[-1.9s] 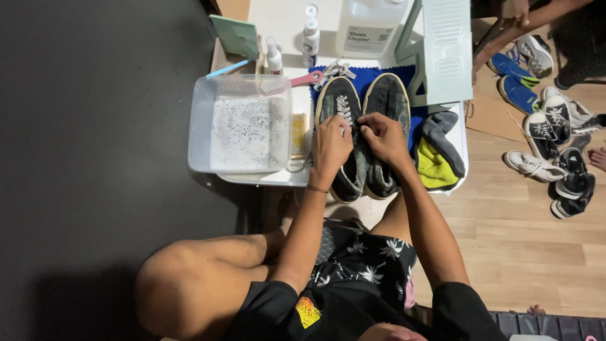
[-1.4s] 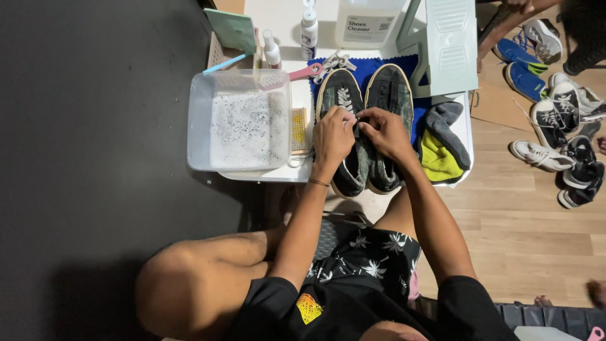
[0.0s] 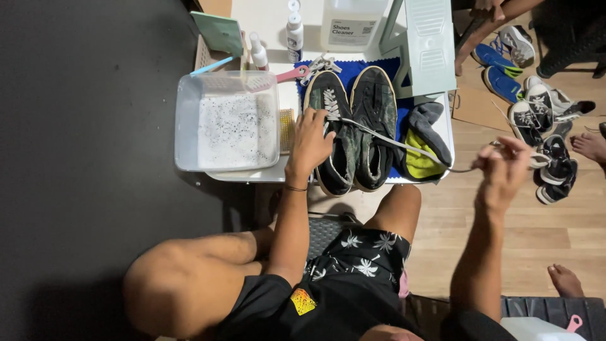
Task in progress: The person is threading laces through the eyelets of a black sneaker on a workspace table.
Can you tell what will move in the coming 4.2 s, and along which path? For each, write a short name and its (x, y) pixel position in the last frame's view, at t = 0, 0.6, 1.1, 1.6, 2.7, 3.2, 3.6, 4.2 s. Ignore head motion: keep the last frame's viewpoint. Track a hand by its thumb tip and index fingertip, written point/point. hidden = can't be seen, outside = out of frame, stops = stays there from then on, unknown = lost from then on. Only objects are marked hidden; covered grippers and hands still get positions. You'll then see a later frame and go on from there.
white shoelace: (365, 130) (332, 109) (330, 112) (331, 108) (332, 107) (311, 128) (294, 140) (328, 99)
left hand: (334, 134)/(328, 116) (333, 144)/(326, 118) (324, 138)/(324, 120) (330, 131)/(330, 126) (330, 130)/(324, 125) (249, 174)/(250, 172) (225, 248)/(188, 225) (350, 116)/(358, 113)
right hand: (494, 154)/(502, 141) (340, 125)/(338, 118) (351, 122)/(348, 118) (354, 117)/(350, 115) (344, 130)/(340, 128) (339, 126)/(346, 126) (347, 122)/(347, 124) (352, 121)/(358, 127)

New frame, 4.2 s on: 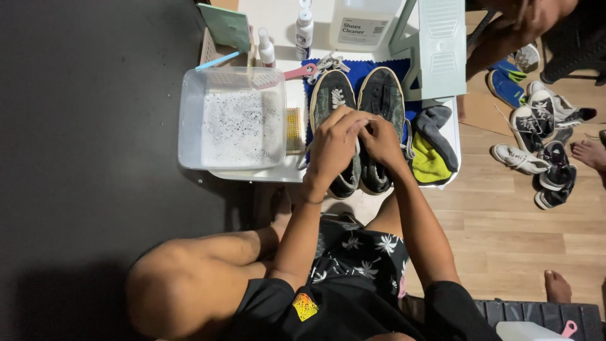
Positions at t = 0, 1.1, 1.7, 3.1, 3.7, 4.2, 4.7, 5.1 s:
white shoelace: (338, 100) (340, 107) (340, 107) (338, 105) (364, 123) (380, 134) stops
left hand: (361, 120)/(370, 116) (344, 126)/(341, 131) (345, 127)/(342, 132) (350, 131)/(349, 125) (349, 133)/(348, 125) (349, 133)/(348, 126) (339, 147)/(340, 111) (336, 143)/(337, 112)
right hand: (360, 123)/(366, 129) (355, 123)/(356, 124) (356, 122)/(353, 120) (353, 130)/(352, 120) (412, 111)/(410, 115) outside/(591, 182) (601, 165)/(579, 162) (499, 166)/(482, 173)

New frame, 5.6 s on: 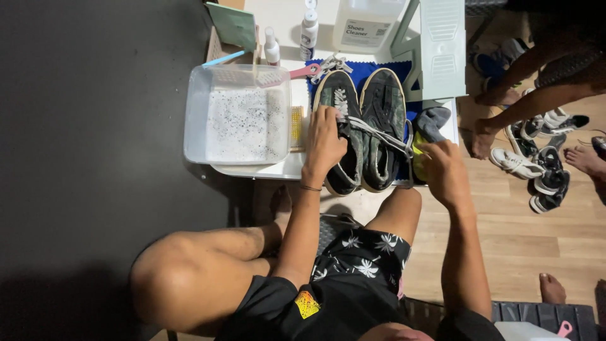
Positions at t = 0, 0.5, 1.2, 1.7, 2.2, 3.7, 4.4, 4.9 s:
white shoelace: (369, 129) (372, 125) (369, 128) (371, 129) (369, 129) (367, 127) (355, 122) (341, 112)
left hand: (342, 138)/(338, 119) (332, 129)/(336, 119) (332, 137)/(344, 121) (337, 126)/(335, 120) (338, 139)/(332, 125) (333, 129)/(338, 118) (330, 128)/(332, 130) (331, 129)/(327, 126)
right hand: (422, 158)/(420, 147) (450, 136)/(448, 132) (420, 131)/(417, 108) (411, 123)/(422, 120) (414, 124)/(416, 117) (421, 118)/(419, 109) (380, 111)/(386, 107) (346, 115)/(345, 112)

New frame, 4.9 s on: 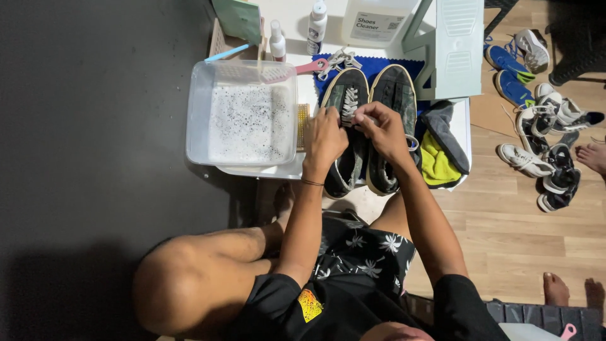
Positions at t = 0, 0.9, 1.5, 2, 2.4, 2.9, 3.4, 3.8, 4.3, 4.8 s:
right hand: (356, 115)/(355, 112) (354, 124)/(354, 119) (350, 129)/(350, 124) (356, 124)/(353, 121) (354, 126)/(353, 122) (347, 128)/(347, 122) stops

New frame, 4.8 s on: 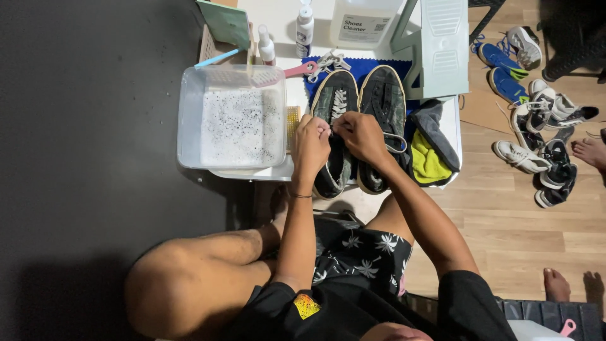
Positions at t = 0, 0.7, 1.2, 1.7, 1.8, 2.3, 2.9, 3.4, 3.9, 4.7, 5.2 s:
white shoelace: (339, 107) (338, 108) (337, 106) (338, 107) (338, 108) (336, 112) (310, 145) (306, 157) (300, 152) (337, 110) (336, 109)
left hand: (327, 132)/(327, 130) (329, 131)/(326, 133) (328, 129)/(325, 132) (318, 130)/(321, 131) (321, 128)/(325, 128) (312, 120)/(319, 121) (264, 165)/(272, 159) (250, 202)/(251, 200) (228, 196)/(222, 189) (327, 137)/(328, 128) (330, 132)/(328, 128)

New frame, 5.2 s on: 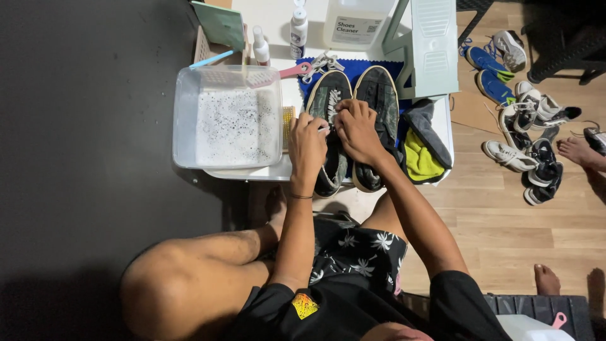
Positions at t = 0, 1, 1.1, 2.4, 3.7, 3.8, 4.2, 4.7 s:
left hand: (327, 131)/(324, 127) (327, 129)/(325, 127) (328, 129)/(325, 128) (332, 143)/(324, 113) (317, 132)/(319, 98) (316, 131)/(319, 98) (319, 121)/(317, 101) (325, 127)/(330, 118)
right hand: (338, 122)/(340, 127) (332, 124)/(337, 124) (332, 126)/(337, 125) (364, 103)/(353, 104) (350, 137)/(345, 103) (351, 135)/(345, 105) (355, 135)/(357, 111) (355, 135)/(359, 111)

